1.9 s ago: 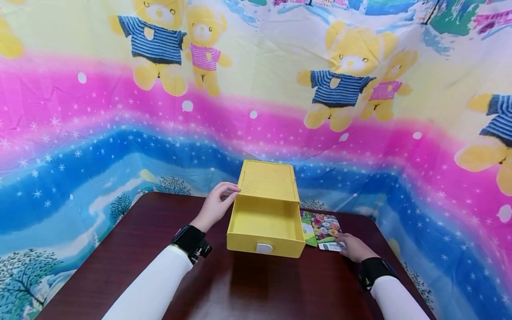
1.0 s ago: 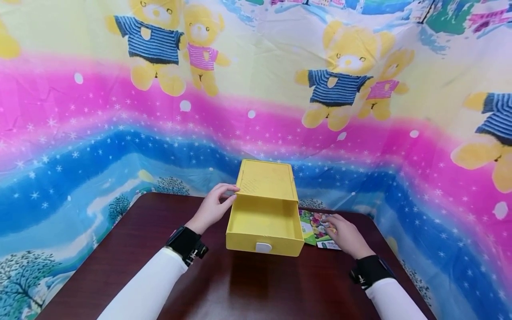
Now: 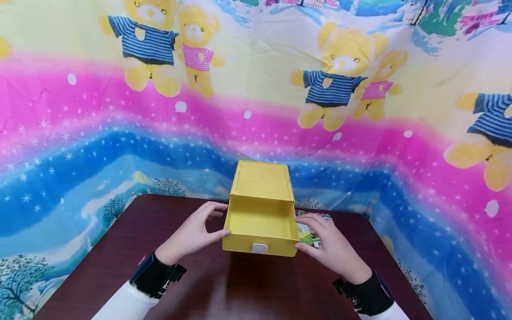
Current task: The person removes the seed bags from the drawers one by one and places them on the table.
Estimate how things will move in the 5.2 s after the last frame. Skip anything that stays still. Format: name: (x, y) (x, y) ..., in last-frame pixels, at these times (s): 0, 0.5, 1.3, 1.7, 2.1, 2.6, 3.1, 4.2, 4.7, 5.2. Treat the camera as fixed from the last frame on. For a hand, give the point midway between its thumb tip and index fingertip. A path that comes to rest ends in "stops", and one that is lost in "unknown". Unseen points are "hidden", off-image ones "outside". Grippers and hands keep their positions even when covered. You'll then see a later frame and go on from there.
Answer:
yellow drawer with white handle: (261, 229) (260, 229) (261, 224) (261, 221) (261, 215) (261, 211) (261, 208) stops
left hand: (229, 220) (229, 225) (230, 219) (230, 214) (230, 209) (229, 203) (229, 199) (230, 197) (240, 197) (239, 195)
right hand: (295, 233) (290, 234) (289, 226) (290, 219) (291, 211) (290, 203) (289, 199) (290, 198) (276, 212) (259, 227)

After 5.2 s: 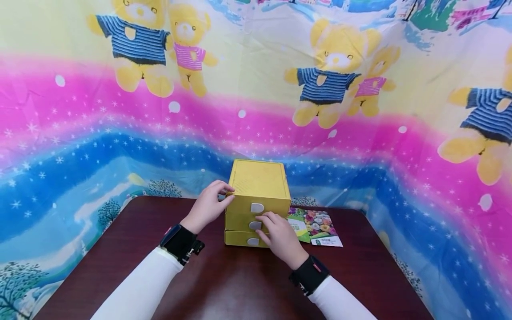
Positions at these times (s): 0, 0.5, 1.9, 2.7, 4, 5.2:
yellow drawer with white handle: (254, 225) (254, 224) (256, 230) (256, 239) (256, 244) (256, 245)
right hand: (256, 226) (253, 227) (253, 242) (252, 260) (253, 272) (263, 241)

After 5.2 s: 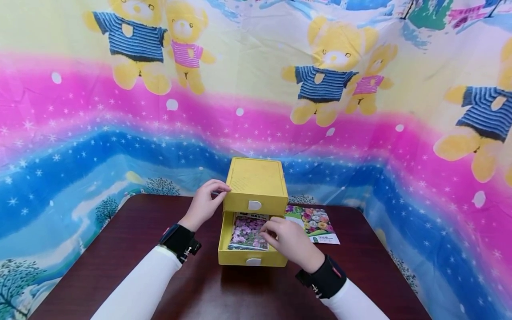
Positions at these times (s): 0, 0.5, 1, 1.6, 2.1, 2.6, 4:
purple flower seed bag: (249, 233) (249, 233) (248, 233) (249, 232) (249, 230) (254, 220) (303, 202)
right hand: (261, 238) (262, 243) (256, 248) (259, 245) (262, 237) (267, 226) (319, 198)

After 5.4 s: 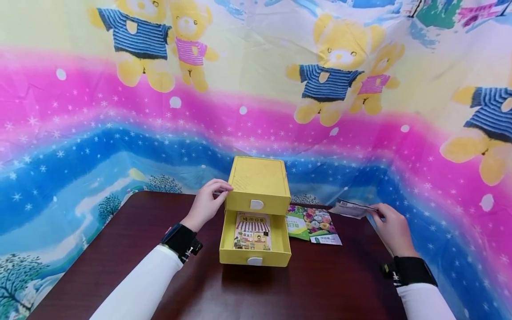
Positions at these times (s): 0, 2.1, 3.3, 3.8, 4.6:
purple flower seed bag: (352, 209) (353, 237) (347, 229) (346, 227) (344, 225)
right hand: (370, 212) (362, 253) (352, 245) (349, 243) (339, 238)

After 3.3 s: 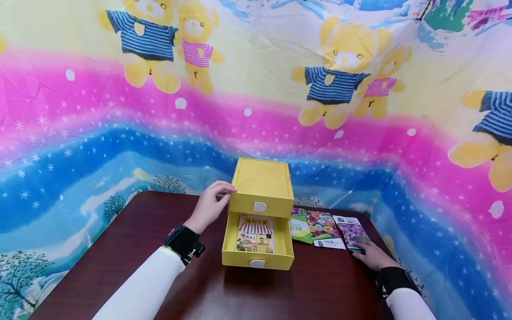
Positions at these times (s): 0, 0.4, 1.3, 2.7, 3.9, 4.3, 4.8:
seed bag with striped awning picture: (256, 234) (256, 234) (256, 234) (256, 234) (254, 234) (255, 230) (261, 224)
left hand: (234, 193) (234, 193) (235, 196) (233, 235) stops
right hand: (355, 250) (353, 247) (343, 242) (265, 243) (262, 248) (266, 245) (279, 227)

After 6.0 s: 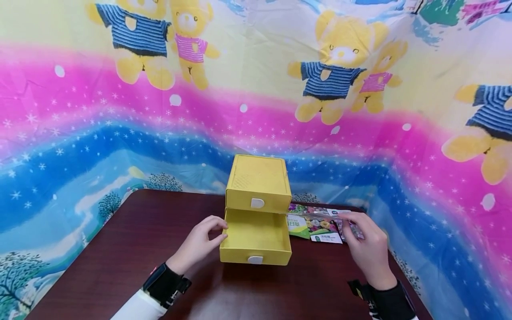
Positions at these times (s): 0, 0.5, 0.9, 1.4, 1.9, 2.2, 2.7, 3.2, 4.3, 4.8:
seed bag with striped awning picture: (317, 215) (329, 230) (324, 240) (311, 251) (305, 258) (302, 261) (299, 264) stops
right hand: (342, 217) (348, 232) (339, 245) (329, 260) (320, 277) (316, 284) (312, 287) (309, 292) (291, 248) (286, 246)

